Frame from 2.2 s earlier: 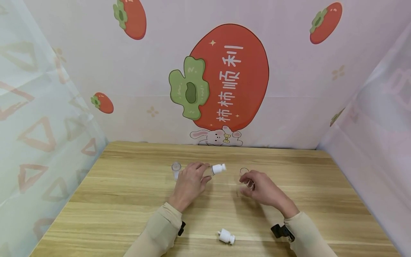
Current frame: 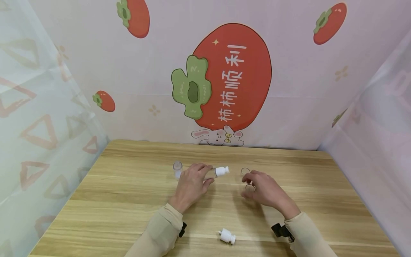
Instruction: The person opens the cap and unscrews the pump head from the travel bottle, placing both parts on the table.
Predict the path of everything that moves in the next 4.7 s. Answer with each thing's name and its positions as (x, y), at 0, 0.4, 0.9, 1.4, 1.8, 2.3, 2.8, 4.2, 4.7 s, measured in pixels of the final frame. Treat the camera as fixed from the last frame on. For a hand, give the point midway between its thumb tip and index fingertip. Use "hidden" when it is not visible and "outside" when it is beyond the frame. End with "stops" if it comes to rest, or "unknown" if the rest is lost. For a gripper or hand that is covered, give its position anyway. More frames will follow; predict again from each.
clear travel bottle: (208, 174) (210, 176) (213, 176) (216, 179) stops
white pump head: (222, 171) (225, 173) (227, 175) (231, 178) stops
left hand: (210, 175) (213, 176) (216, 177) (218, 179) (219, 178) stops
right hand: (240, 189) (237, 187) (233, 183) (225, 182) (222, 180) (223, 180) (223, 180) (227, 180) (227, 182)

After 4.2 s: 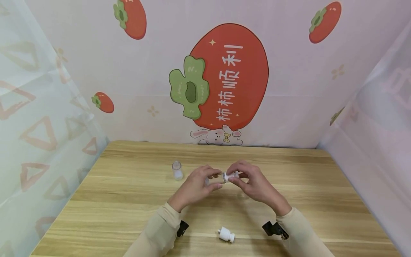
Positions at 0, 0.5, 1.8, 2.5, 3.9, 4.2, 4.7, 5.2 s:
clear travel bottle: (215, 180) (215, 178) (213, 179) (213, 180) (211, 179) (210, 177) (206, 173) (204, 173)
white pump head: (231, 176) (231, 177) (248, 173) (260, 176) (258, 179) stops
left hand: (219, 181) (219, 180) (215, 180) (216, 181) (213, 181) (212, 178) (207, 174) (204, 173)
right hand: (225, 179) (225, 181) (242, 175) (254, 176) (251, 175) (251, 174) (247, 176) (246, 177)

